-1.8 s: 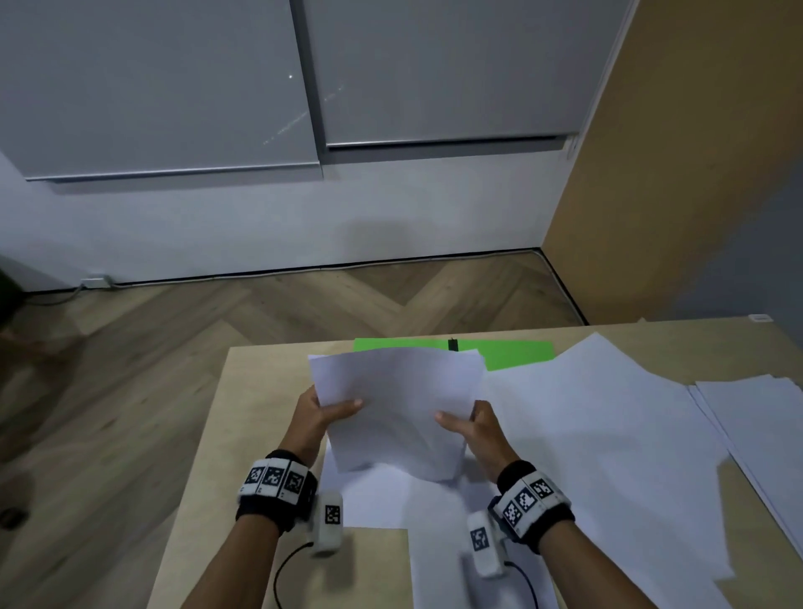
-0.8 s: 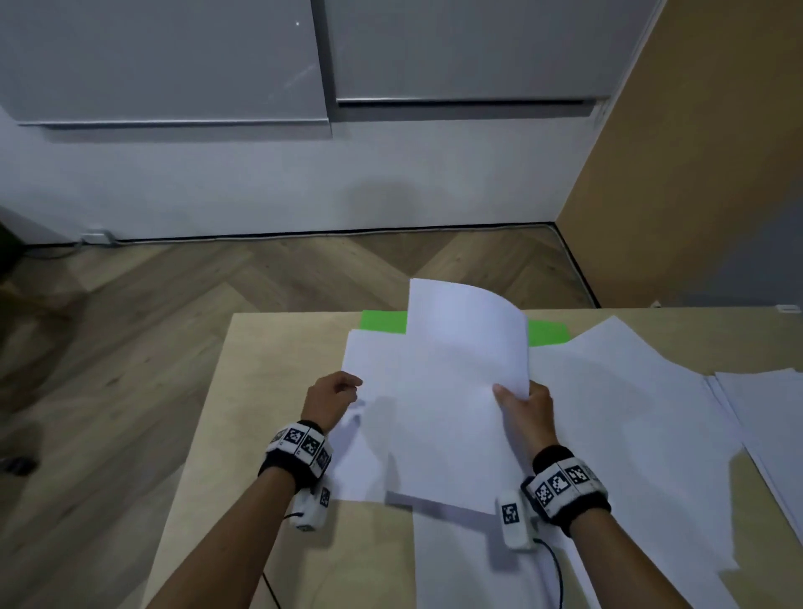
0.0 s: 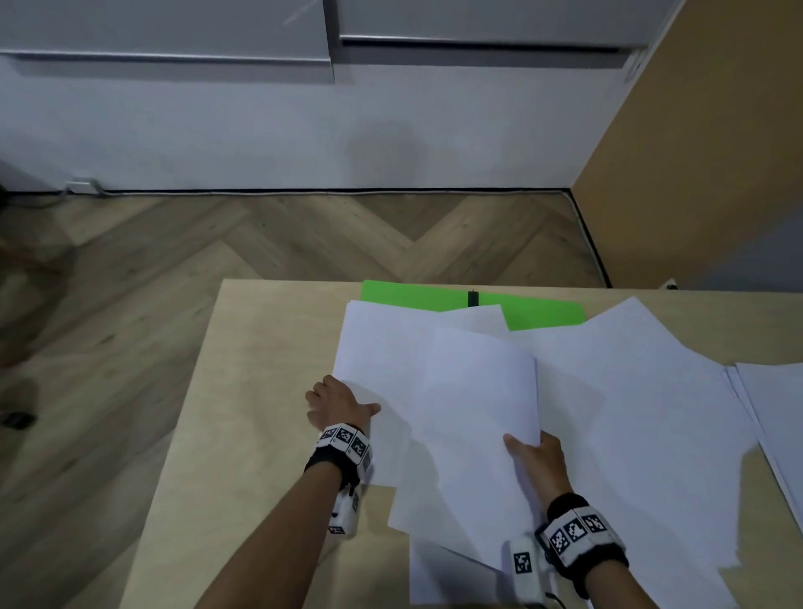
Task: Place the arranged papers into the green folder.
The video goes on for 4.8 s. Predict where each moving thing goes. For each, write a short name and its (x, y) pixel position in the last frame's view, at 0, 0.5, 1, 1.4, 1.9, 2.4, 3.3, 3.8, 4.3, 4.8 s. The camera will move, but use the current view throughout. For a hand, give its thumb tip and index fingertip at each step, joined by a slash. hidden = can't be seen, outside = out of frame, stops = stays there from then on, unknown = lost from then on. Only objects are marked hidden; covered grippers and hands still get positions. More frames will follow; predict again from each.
stack of white papers: (470, 442) (452, 443) (456, 427) (449, 425) (441, 430) (442, 451) (451, 394) (462, 368) (465, 385) (525, 423)
white paper sheet: (386, 387) (391, 388) (380, 381) (372, 382) (349, 393) (377, 328) hidden hidden hidden hidden
left hand: (379, 406)/(335, 392) (371, 409)/(343, 397) (347, 403)/(332, 382) (334, 395)/(322, 379) (292, 396)/(288, 371) (312, 340)/(314, 338) (412, 385)/(407, 352) (421, 367)/(419, 359) (429, 401)/(423, 367) (435, 408)/(441, 400)
right hand: (506, 438)/(510, 429) (496, 441)/(500, 435) (491, 426)/(497, 418) (489, 420)/(491, 412) (482, 426)/(487, 418) (468, 437)/(471, 424) (485, 392)/(486, 370) (510, 366)/(508, 361) (487, 413)/(499, 394) (564, 421)/(564, 405)

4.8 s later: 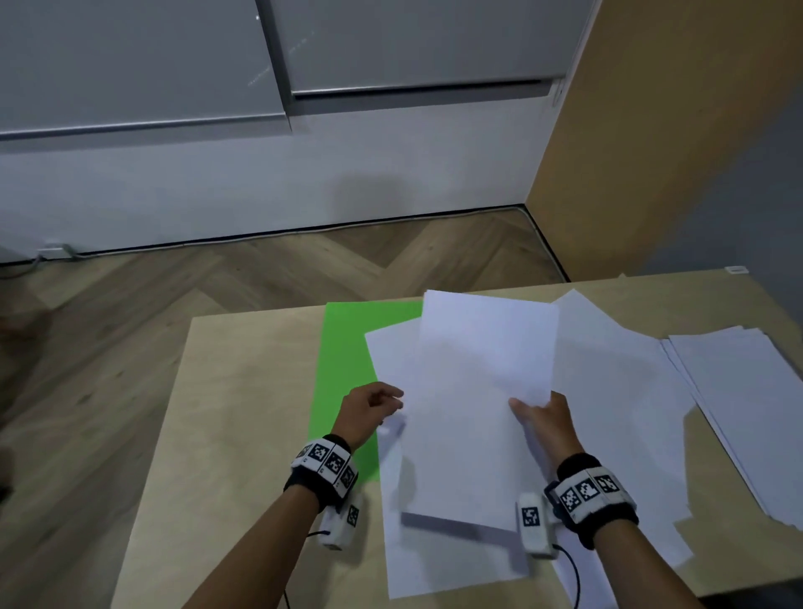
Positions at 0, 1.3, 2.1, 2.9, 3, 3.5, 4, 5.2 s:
stack of white papers: (477, 408) (502, 424) (485, 442) (499, 427) (495, 426) (502, 425) (505, 423) (497, 437)
white paper sheet: (445, 546) (488, 441) (552, 283) hidden hidden hidden hidden hidden
white paper sheet: (395, 358) (395, 358) (395, 358) (395, 358) (395, 358) (419, 388) (422, 386) (430, 314)
left hand: (396, 406)/(400, 398) (404, 391)/(381, 390) (371, 289)/(372, 274) (452, 380)/(444, 381) (432, 378)/(422, 372) (408, 357)/(386, 331) (392, 347)/(388, 328) (400, 291)/(402, 294)
right hand: (510, 400)/(509, 387) (527, 414)/(534, 404) (525, 431)/(520, 417) (519, 423)/(522, 412) (526, 421)/(530, 410) (533, 421)/(532, 407) (532, 419)/(535, 403) (527, 424)/(537, 420)

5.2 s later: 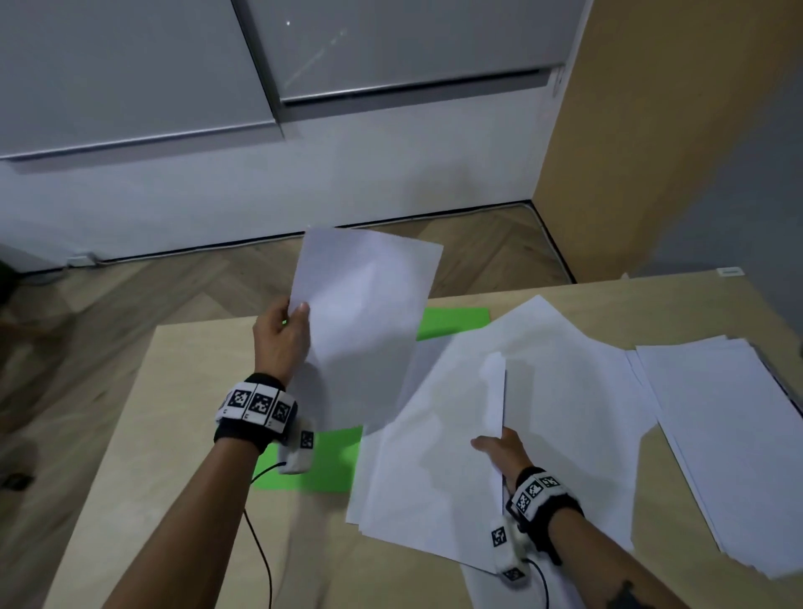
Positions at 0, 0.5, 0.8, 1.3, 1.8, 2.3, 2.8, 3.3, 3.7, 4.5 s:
stack of white papers: (439, 452) (448, 459) (433, 453) (434, 401) (452, 337) (456, 380) (451, 384) (512, 362) (626, 387) (755, 436)
white paper sheet: (358, 326) (407, 442) hidden hidden hidden hidden hidden hidden hidden hidden
left hand: (305, 306)/(310, 309) (359, 387)/(357, 393) (371, 422)/(379, 413) (401, 394)/(387, 367) (407, 344)/(401, 312) (425, 398)/(420, 374) (423, 415)/(415, 386) (476, 390)/(471, 376) (573, 390)/(572, 390) (697, 461)/(696, 448)
right hand: (466, 440)/(486, 435) (478, 417)/(479, 429) (465, 424)/(471, 427) (458, 403)/(459, 379) (504, 332)/(515, 336) (479, 393)/(491, 375) (473, 418)/(488, 399) (538, 406)/(541, 392) (648, 431)/(654, 415) (771, 458)/(777, 435)

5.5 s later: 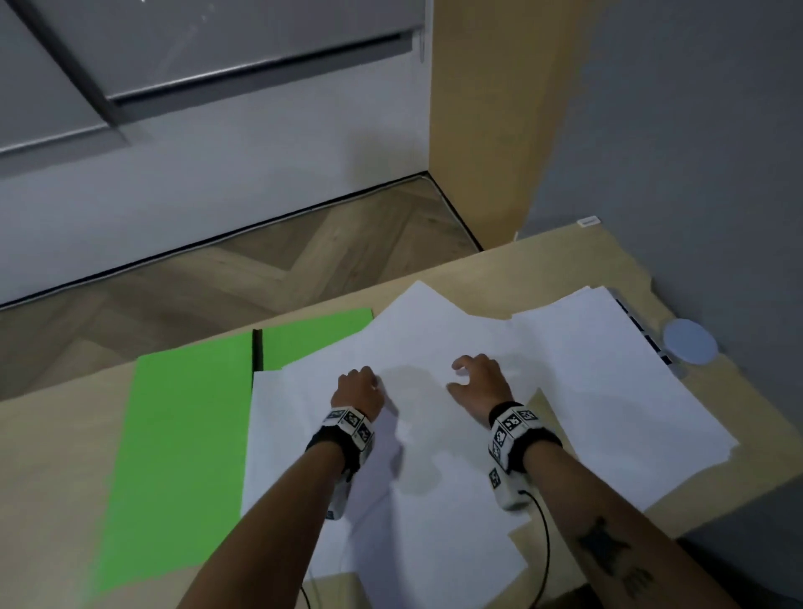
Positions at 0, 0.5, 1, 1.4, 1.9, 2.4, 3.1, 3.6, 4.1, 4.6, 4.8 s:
bundle of white papers: (433, 370) (433, 370) (433, 370) (433, 370) (431, 369) (437, 368) (421, 366) (448, 411) (437, 435) (427, 449) (420, 456)
white paper sheet: hidden hidden hidden hidden hidden hidden (418, 521) (418, 521) (383, 513) (321, 446) (263, 377)
left hand: (374, 384)/(372, 383) (334, 430)/(335, 417) (404, 412)/(394, 394) (411, 420)/(403, 400) (412, 402)/(390, 389) (433, 384)/(420, 383) (367, 403)/(383, 377) (357, 459)/(322, 426) (326, 423)/(304, 418) (278, 398)/(273, 399) (228, 346)/(225, 340)
right hand: (450, 385)/(453, 372) (401, 402)/(410, 381) (441, 348)/(461, 313) (449, 358)/(469, 311) (449, 355)/(466, 317) (446, 356)/(464, 311) (444, 343)/(436, 325) (471, 385)/(465, 374) (465, 407)/(461, 395) (451, 420)/(447, 407) (445, 429)/(438, 416)

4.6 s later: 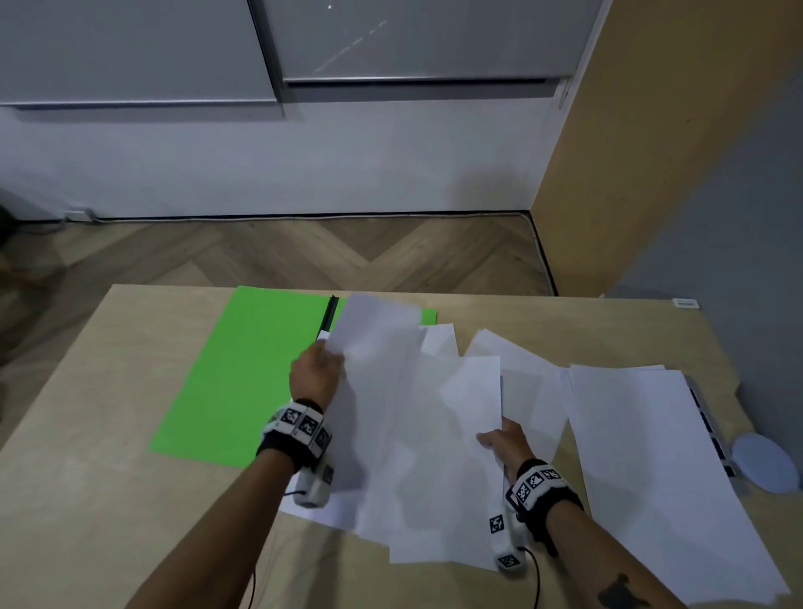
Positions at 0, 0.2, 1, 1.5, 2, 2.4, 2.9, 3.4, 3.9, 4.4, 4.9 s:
bundle of white papers: (445, 458) (437, 463) (438, 463) (462, 462) (504, 464) (507, 464) (507, 460) (506, 463) (461, 462) (433, 462) (447, 464)
white paper sheet: (370, 396) (358, 312) (414, 448) hidden hidden hidden hidden hidden hidden hidden hidden
few white paper sheets: (527, 389) (527, 389) (527, 389) (527, 389) (527, 389) (528, 343) (536, 348) (531, 347) (475, 312) (464, 247) (409, 454)
left hand: (340, 354)/(334, 354) (322, 293)/(321, 288) (373, 399)/(370, 396) (417, 393)/(419, 396) (467, 359)/(466, 357) (471, 355)/(474, 342) (484, 356)/(487, 342) (480, 353)/(470, 352) (407, 286)/(407, 277) (368, 232)/(378, 218) (354, 376)/(355, 373)
right hand: (479, 440)/(479, 426) (470, 445)/(467, 432) (483, 401)/(472, 426) (493, 440)/(495, 433) (557, 442)/(555, 446) (554, 438)/(553, 443) (556, 439)/(553, 441) (558, 445)/(555, 444) (500, 428)/(499, 432) (472, 424)/(469, 422) (477, 413)/(482, 420)

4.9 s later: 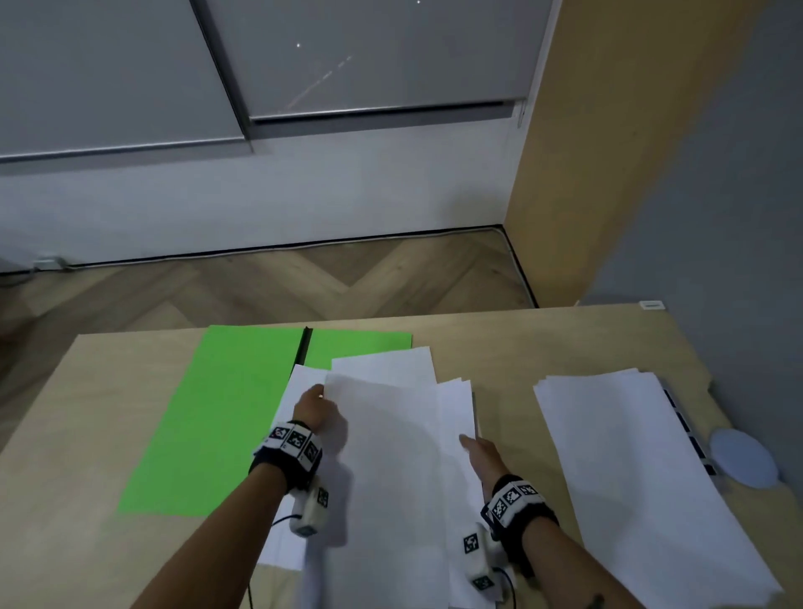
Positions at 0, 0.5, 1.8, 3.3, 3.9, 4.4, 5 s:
bundle of white papers: (433, 492) (421, 490) (438, 417) (452, 494) (433, 520) (416, 488) (413, 492)
white paper sheet: hidden hidden (420, 581) (374, 437) (351, 384) (398, 485) hidden
left hand: (330, 409)/(332, 405) (370, 428)/(371, 419) (369, 404)/(376, 418) (337, 435)/(335, 433) (297, 375)/(299, 371) (354, 456)/(355, 449) (358, 433)/(339, 418)
right hand: (458, 436)/(465, 442) (443, 458)/(451, 443) (464, 416)/(472, 404) (485, 486)/(499, 480) (456, 468)/(459, 467) (458, 443)/(464, 453) (450, 476)/(474, 462)

